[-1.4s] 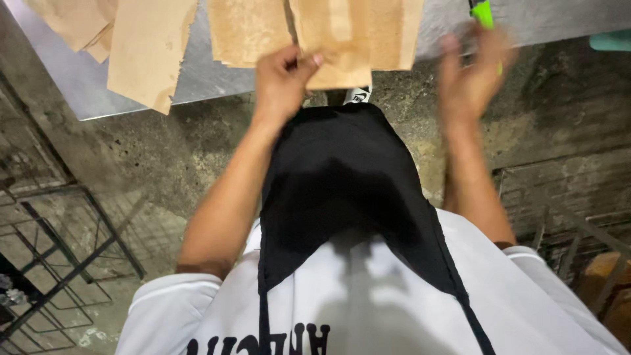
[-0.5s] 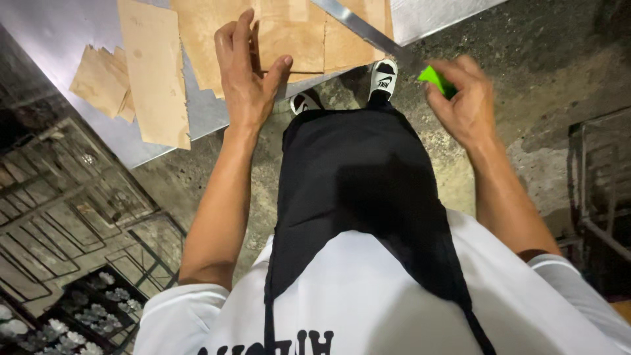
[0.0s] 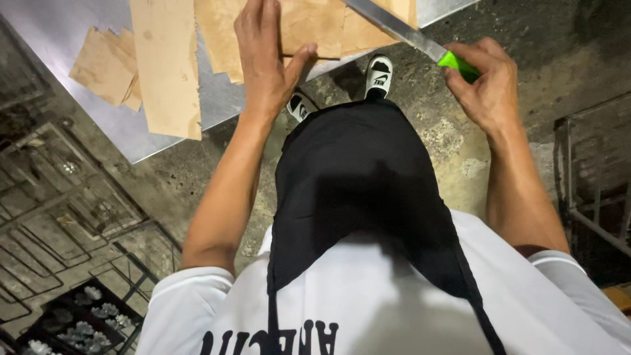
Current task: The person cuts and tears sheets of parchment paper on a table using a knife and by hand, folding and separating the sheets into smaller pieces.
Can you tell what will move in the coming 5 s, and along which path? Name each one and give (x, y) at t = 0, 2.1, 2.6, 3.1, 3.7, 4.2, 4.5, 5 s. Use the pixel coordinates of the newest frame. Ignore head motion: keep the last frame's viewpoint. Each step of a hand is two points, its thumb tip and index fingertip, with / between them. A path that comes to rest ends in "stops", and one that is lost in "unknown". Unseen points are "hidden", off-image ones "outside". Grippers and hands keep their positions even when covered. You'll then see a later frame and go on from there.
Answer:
knife with green handle: (414, 37) (372, 76) (381, 112) outside outside stops
folded brown parchment strips: (311, 28) (324, 53) (330, 45) (317, 28) outside outside outside (311, 2)
small square parchment pieces: hidden hidden hidden hidden (267, 50) (238, 32) (169, 63) (55, 114)
left hand: (315, 46)/outside (352, 33)/(329, 26) (350, 31)/(327, 11) (317, 23)/outside (306, 48)/(284, 23) (267, 16)/outside (141, 59)/(135, 67) (253, 95)/(220, 75)
right hand: (453, 72)/(455, 52) (408, 87)/(415, 75) (418, 122)/(427, 111) outside (319, 40)/(315, 24) (318, 38)/(320, 10) (325, 26)/(326, 3) (332, 49)/(326, 21)

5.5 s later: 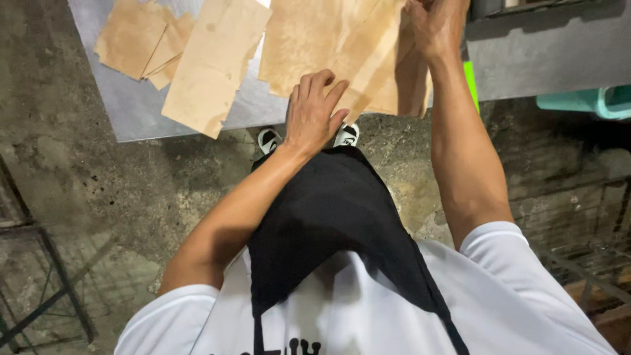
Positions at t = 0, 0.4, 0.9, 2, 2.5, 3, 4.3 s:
knife with green handle: (468, 69) (468, 69) (468, 69) (468, 69) (468, 69) (404, 109) (379, 192)
long pale parchment strip: (217, 64) (217, 64) (217, 64) (217, 64) (217, 64) (217, 64) (147, 139)
stack of large brown parchment sheets: (340, 39) (340, 39) (340, 39) (340, 39) (307, 101) (289, 112) (285, 98)
folded brown parchment strips: (380, 54) (372, 41) (405, 45) outside (610, 100) hidden hidden
left hand: (345, 116)/(347, 82) (341, 109)/(342, 77) (377, 94)/(360, 35) outside (279, 155)/(257, 139) (230, 157)/(198, 138) (138, 175)/(86, 181)
right hand: (411, 8)/outside (379, 14)/outside (441, 18)/outside outside (472, 126)/(488, 123) (421, 130)/(425, 119) (347, 102)/(369, 66)

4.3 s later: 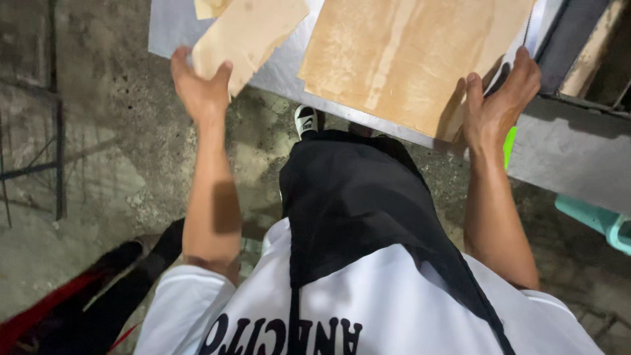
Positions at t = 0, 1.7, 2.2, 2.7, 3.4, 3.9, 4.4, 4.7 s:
long pale parchment strip: (248, 35) (274, 77) stops
stack of large brown parchment sheets: (409, 54) hidden (367, 88) (356, 94) (389, 107) (385, 104) (381, 102) (389, 103)
right hand: (473, 85)/(519, 56) (449, 184)/(451, 171) (432, 126)/(443, 110) (452, 102)/(467, 89) (446, 168)/(450, 166) (439, 161)/(452, 155) (409, 150)/(429, 126) (407, 147)/(420, 125)

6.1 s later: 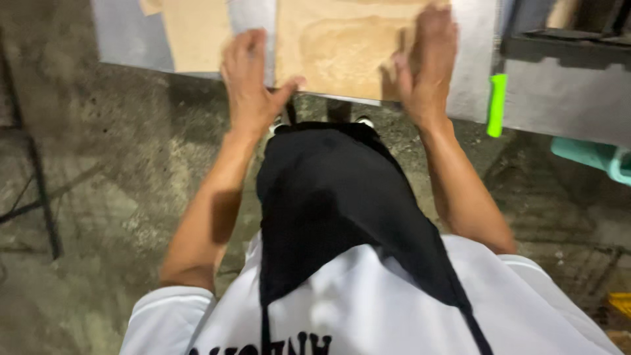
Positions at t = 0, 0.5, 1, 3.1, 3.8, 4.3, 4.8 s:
long pale parchment strip: (195, 32) (195, 32) (195, 32) (345, 80) (346, 81) (341, 79) (348, 80)
stack of large brown parchment sheets: (355, 41) (369, 36) (365, 54) stops
left hand: (302, 79)/(266, 29) outside (252, 20)/(201, 4) (275, 44)/(261, 48) (273, 67)/(263, 50) (272, 75)/(271, 59) (275, 84)/(273, 59)
right hand: (396, 59)/(416, 22) (447, 2)/outside outside (416, 94)/(417, 83) (433, 93)/(435, 83) (411, 78)/(419, 76) (422, 71)/(423, 66)

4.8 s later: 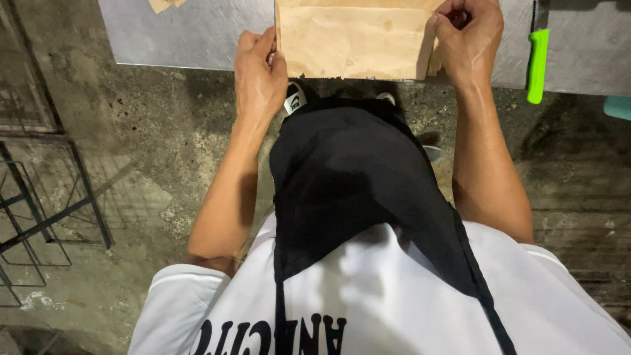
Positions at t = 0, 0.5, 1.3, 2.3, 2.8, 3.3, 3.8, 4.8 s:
long pale parchment strip: (355, 43) (358, 41) (361, 39) (368, 29) (361, 32) (347, 33) (341, 26) (341, 26)
left hand: (277, 56)/(272, 29) (275, 59)/(262, 22) (277, 66)/(274, 31) (276, 63)/(270, 29) (276, 71)/(279, 41) (279, 67)/(279, 36) (283, 70)/(275, 39) (300, 59)/(281, 31)
right hand: (440, 22)/(441, 16) (442, 16)/(446, 11) (443, 9)/(445, 8) outside outside/(459, 2) (459, 53)/(460, 41) (470, 63)/(467, 53) (431, 56)/(457, 40)

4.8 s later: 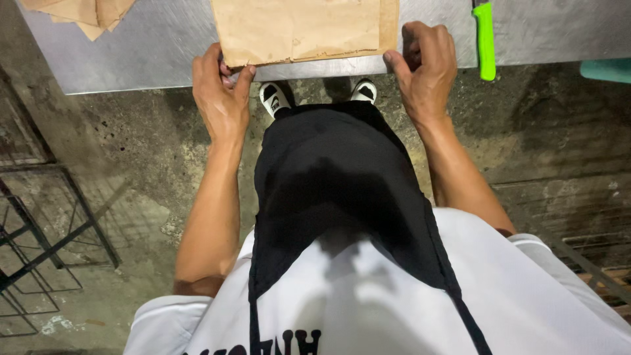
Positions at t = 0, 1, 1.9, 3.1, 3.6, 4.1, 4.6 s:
long pale parchment strip: (298, 28) (298, 28) (298, 28) (344, 11) (341, 31) (332, 28) (351, 20)
stack of large brown parchment sheets: (311, 10) (311, 10) (311, 10) outside outside outside outside
left hand: (252, 67)/(227, 43) (261, 48)/(256, 33) (295, 15)/(266, 12) (265, 58)/(250, 28) (286, 63)/(287, 49) (278, 55)/(280, 43) (296, 48)/(289, 37)
right hand: (382, 48)/(404, 30) (345, 54)/outside (397, 63)/outside (450, 20)/outside (436, 26)/outside (439, 20)/outside (417, 40)/outside

